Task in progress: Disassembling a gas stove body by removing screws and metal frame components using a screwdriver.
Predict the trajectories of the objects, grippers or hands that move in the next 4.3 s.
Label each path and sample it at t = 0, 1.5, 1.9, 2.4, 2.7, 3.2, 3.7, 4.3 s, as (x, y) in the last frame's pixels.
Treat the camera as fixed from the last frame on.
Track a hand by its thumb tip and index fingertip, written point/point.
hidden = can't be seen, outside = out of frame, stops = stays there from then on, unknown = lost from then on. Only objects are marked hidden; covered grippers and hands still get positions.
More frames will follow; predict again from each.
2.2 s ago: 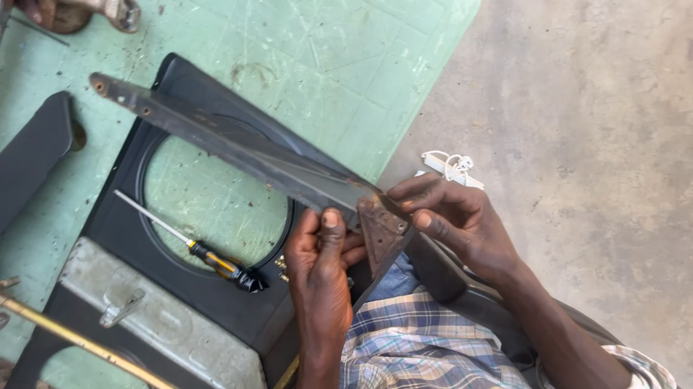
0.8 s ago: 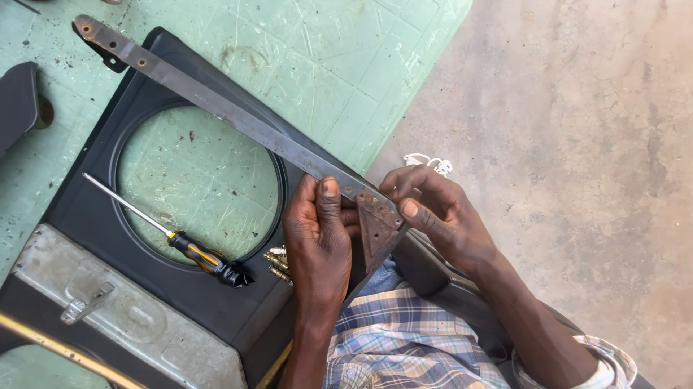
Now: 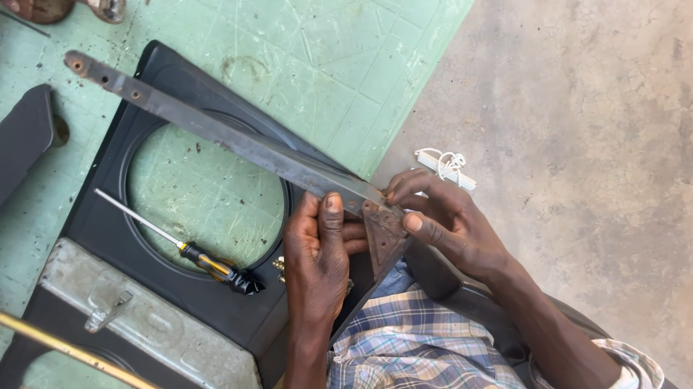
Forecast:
dark metal stove side panel: (238, 140) (249, 146) (256, 138) (265, 121) (267, 125) (269, 114) (276, 108) (274, 107)
left hand: (336, 197)/(350, 210) (138, 80)/(163, 88) (146, 54)/(170, 67) (297, 160)/(274, 148) (346, 202)/(363, 210) (342, 196)/(365, 204) (352, 183)/(364, 215) (347, 175)/(371, 191)
right hand: (409, 217)/(392, 206) (389, 226)/(361, 189) (393, 243)/(358, 184) (385, 240)/(365, 187) (415, 213)/(372, 186) (424, 201)/(381, 185) (428, 212)/(385, 185) (420, 224)/(397, 176)

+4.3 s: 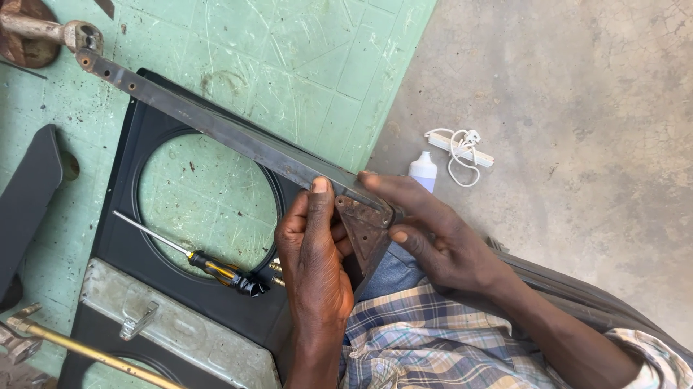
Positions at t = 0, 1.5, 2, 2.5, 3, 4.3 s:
dark metal stove side panel: (233, 132) (199, 122) (193, 121) (192, 119) (206, 60) (166, 174)
left hand: (319, 187)/(349, 199) (295, 149)/(308, 204) (334, 179)/(336, 181) (330, 203)/(326, 185) (337, 220)/(336, 194) (348, 230)/(332, 200)
right hand: (395, 232)/(370, 184) (335, 236)/(346, 187) (328, 246)/(344, 170) (274, 180)/(294, 153) (285, 83)/(300, 104) (296, 212)/(268, 184)

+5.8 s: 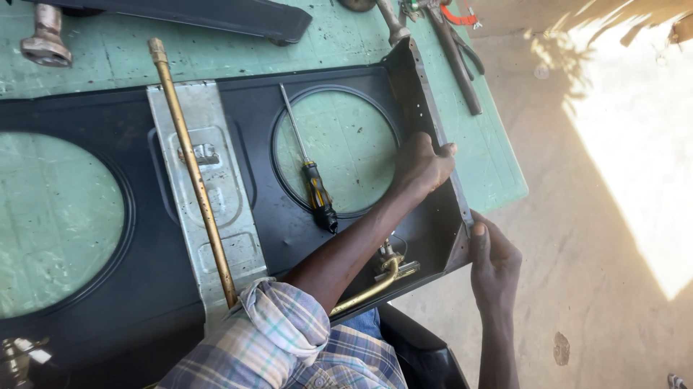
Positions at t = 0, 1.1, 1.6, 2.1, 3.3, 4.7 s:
dark metal stove side panel: (429, 135) (462, 139) (470, 138) (481, 141) (481, 138) (477, 129)
left hand: (450, 143)/(434, 152) (489, 145)/(446, 158) (519, 206)/(482, 198) (504, 221)/(483, 203) (486, 223)/(478, 226) (486, 240)/(472, 238)
right hand: (478, 223)/(465, 207) (493, 250)/(491, 220) (504, 247)/(496, 220) (516, 246)/(505, 219) (515, 244)/(504, 224) (512, 246)/(502, 225)

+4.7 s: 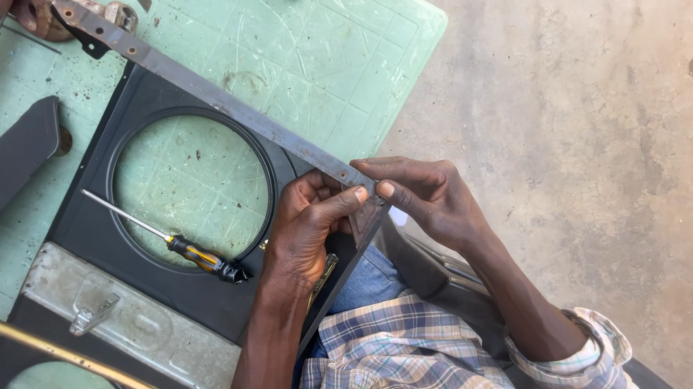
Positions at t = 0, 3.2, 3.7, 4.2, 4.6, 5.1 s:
dark metal stove side panel: (217, 99) hidden hidden hidden (215, 86) (189, 118)
right hand: (382, 186)/(360, 166) outside outside outside (1, 138)/(121, 120) (337, 199)/(346, 184)

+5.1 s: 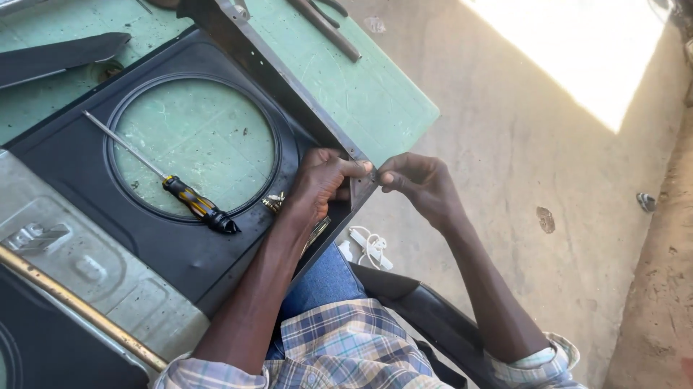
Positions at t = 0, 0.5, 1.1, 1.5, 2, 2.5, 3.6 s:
small screw: (377, 173) (368, 174) (368, 176) (367, 175) (363, 175) (364, 174) hidden
right hand: (377, 174)/(377, 172) (362, 179)/(367, 171) (365, 177)/(371, 175) (367, 173)/(371, 175) (361, 172)/(367, 176) (360, 172)/(368, 178) (360, 165)/(374, 164)

